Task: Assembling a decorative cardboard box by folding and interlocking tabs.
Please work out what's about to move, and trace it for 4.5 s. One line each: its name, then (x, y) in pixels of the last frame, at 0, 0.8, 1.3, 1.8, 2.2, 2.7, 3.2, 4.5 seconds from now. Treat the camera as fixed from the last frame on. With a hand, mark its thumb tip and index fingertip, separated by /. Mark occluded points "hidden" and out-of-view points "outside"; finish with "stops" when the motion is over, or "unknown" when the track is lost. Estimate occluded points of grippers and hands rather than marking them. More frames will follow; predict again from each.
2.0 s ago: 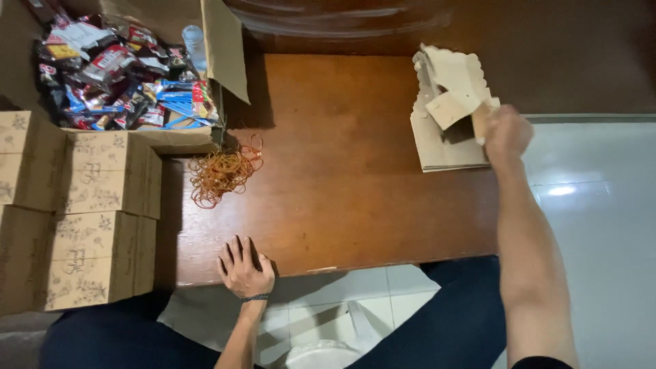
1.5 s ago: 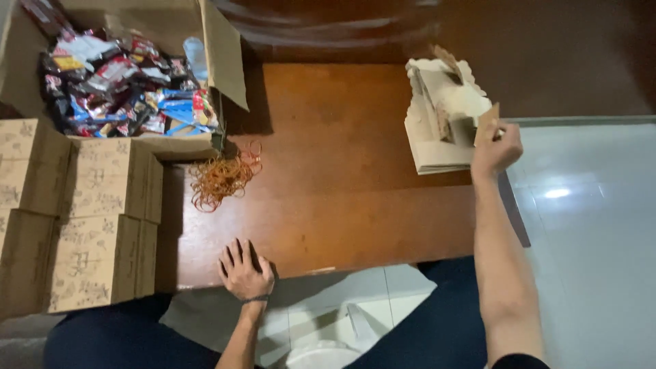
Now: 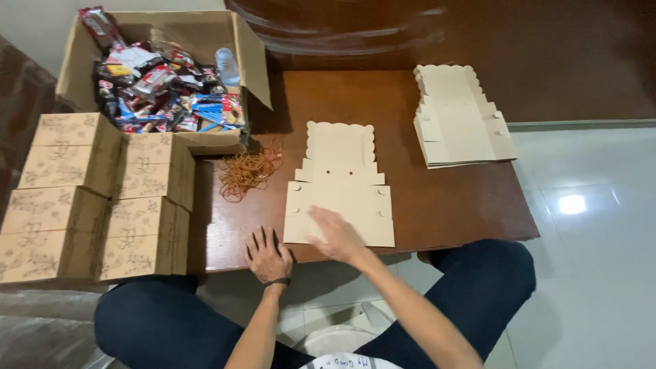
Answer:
scalloped cardboard box blank: (339, 184) (339, 184) (327, 181) (328, 184) (325, 185) (322, 183) stops
left hand: (280, 246)/(270, 228) (292, 240)/(277, 228) (286, 236)/(273, 227) (293, 235)/(276, 226) (287, 231)/(275, 226) (286, 229)/(280, 223) (305, 234)/(296, 223) (306, 247)/(300, 218)
right hand: (305, 238)/(308, 213) (376, 232)/(389, 214) (379, 222)/(374, 215) (376, 223)/(374, 215) (375, 224)/(373, 216) (365, 222)/(364, 216) (356, 217)/(360, 211) (339, 250)/(347, 217)

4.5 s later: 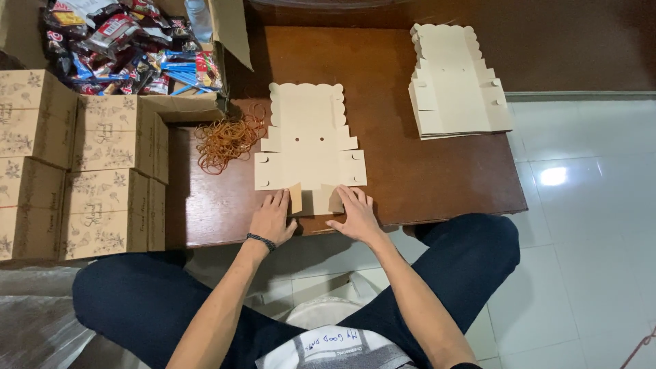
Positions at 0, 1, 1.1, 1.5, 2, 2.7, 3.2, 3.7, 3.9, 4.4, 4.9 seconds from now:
scalloped cardboard box blank: (310, 151) (310, 150) (310, 150) (311, 149) (311, 148) (310, 148) (309, 149) (308, 159) (307, 164) stops
left hand: (294, 222)/(286, 191) (287, 190)/(287, 189) (287, 190)/(288, 188) (288, 193)/(290, 188) (289, 200)/(286, 188) (291, 212)/(288, 182) (295, 223)/(291, 193) (292, 225)/(289, 207) (292, 217)/(288, 208) (292, 210)/(272, 198) (283, 214)/(245, 201)
right hand: (328, 225)/(337, 191) (338, 186)/(337, 186) (337, 187)/(337, 185) (336, 188)/(337, 184) (335, 198)/(336, 183) (334, 211)/(338, 180) (334, 214)/(335, 191) (335, 218)/(334, 202) (335, 212)/(333, 205) (335, 208)/(334, 207) (335, 207)/(377, 187)

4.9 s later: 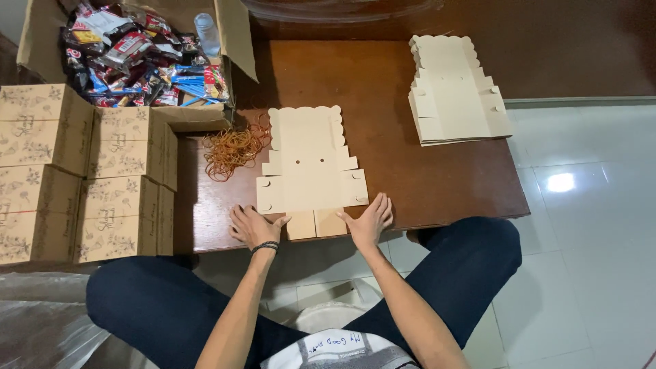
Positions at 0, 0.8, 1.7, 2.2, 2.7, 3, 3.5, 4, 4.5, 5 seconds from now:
left hand: (287, 219)/(250, 206) (288, 217)/(267, 206) (294, 214)/(280, 195) (289, 217)/(283, 184) (288, 213)/(286, 174) (289, 213)/(286, 174) (294, 216)/(288, 187) (289, 217)/(291, 198) (299, 229)/(295, 210) (290, 245)/(298, 209)
right hand: (338, 211)/(379, 192) (338, 211)/(360, 195) (337, 212)/(345, 196) (336, 213)/(338, 184) (332, 212)/(336, 172) (331, 213)/(334, 173) (335, 212)/(335, 185) (339, 219)/(335, 198) (336, 233)/(334, 207) (331, 242)/(332, 212)

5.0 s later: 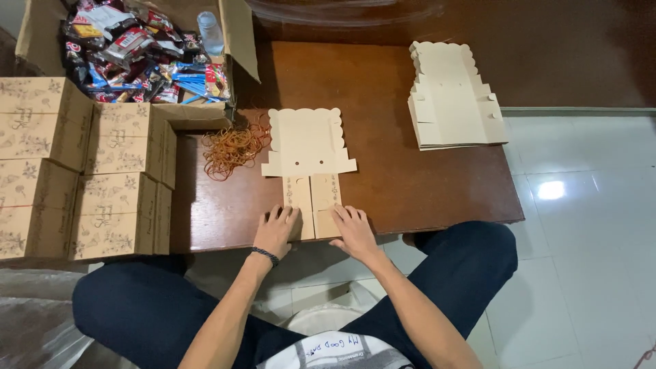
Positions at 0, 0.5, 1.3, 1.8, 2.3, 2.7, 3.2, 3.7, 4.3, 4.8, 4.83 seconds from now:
scalloped cardboard box blank: (310, 174) (310, 172) (311, 178) (306, 199) stops
left hand: (290, 245)/(298, 209) (297, 229)/(294, 206) (281, 206)/(281, 208) (283, 229)/(277, 226) (285, 228)/(264, 219) (290, 222)/(266, 203) (289, 229)/(278, 199) (287, 226)/(279, 188) (283, 221)/(279, 175) (285, 223)/(282, 188) (283, 222)/(282, 189)
right hand: (330, 243)/(332, 213) (331, 243)/(332, 213) (339, 221)/(339, 203) (339, 237)/(335, 230) (333, 225)/(351, 207) (325, 222)/(346, 189) (323, 224)/(336, 195) (327, 227)/(333, 189) (326, 226)/(332, 176) (325, 223)/(332, 191) (325, 223)/(332, 192)

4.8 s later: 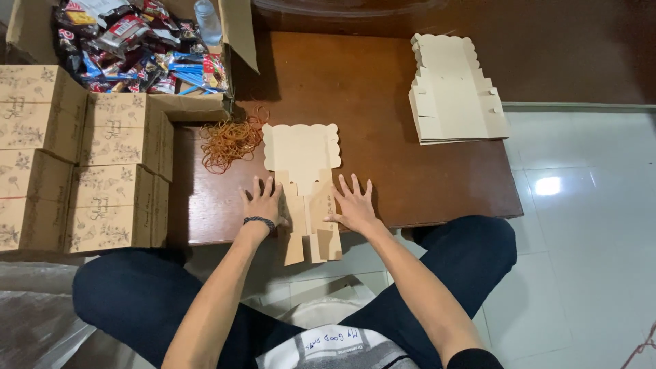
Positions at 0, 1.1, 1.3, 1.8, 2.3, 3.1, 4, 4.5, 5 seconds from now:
left hand: (282, 218)/(280, 184) (278, 180)/(257, 175) (281, 182)/(257, 172) (285, 189)/(274, 166) (281, 187)/(275, 155) (270, 162)/(273, 138) (272, 161)/(276, 150) (274, 185)/(276, 179) (282, 197)/(276, 184)
right hand: (324, 220)/(331, 188) (328, 194)/(336, 186) (328, 193)/(344, 173) (326, 190)/(332, 170) (321, 188)/(328, 159) (320, 186)/(326, 137) (322, 183)/(325, 152) (319, 189)/(324, 174) (326, 187)/(327, 178)

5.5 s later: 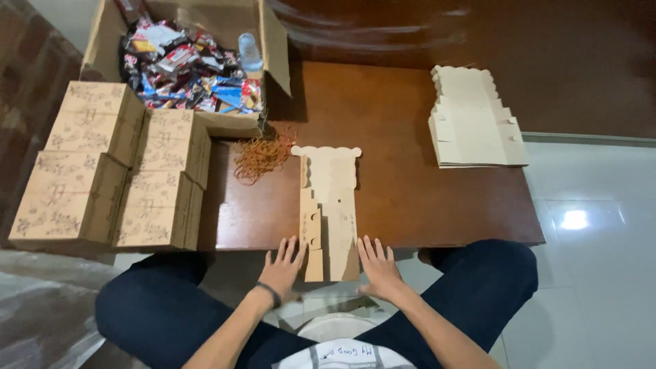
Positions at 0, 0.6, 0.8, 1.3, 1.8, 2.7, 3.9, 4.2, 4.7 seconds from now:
scalloped cardboard box blank: (328, 212) (333, 190) (331, 190) (334, 192) (331, 186) stops
left hand: (289, 288)/(308, 245) (311, 248)/(315, 242) (315, 250)/(318, 241) (320, 248)/(320, 235) (316, 241)/(315, 223) (305, 245)/(300, 213) (308, 227)/(313, 225) (308, 218)/(302, 214) (307, 226)/(312, 225)
right hand: (359, 292)/(358, 242) (355, 255)/(350, 242) (357, 254)/(348, 239) (345, 254)/(340, 243) (347, 254)/(339, 229) (343, 253)/(343, 224) (353, 231)/(348, 227) (352, 221)/(352, 218) (350, 233)/(347, 227)

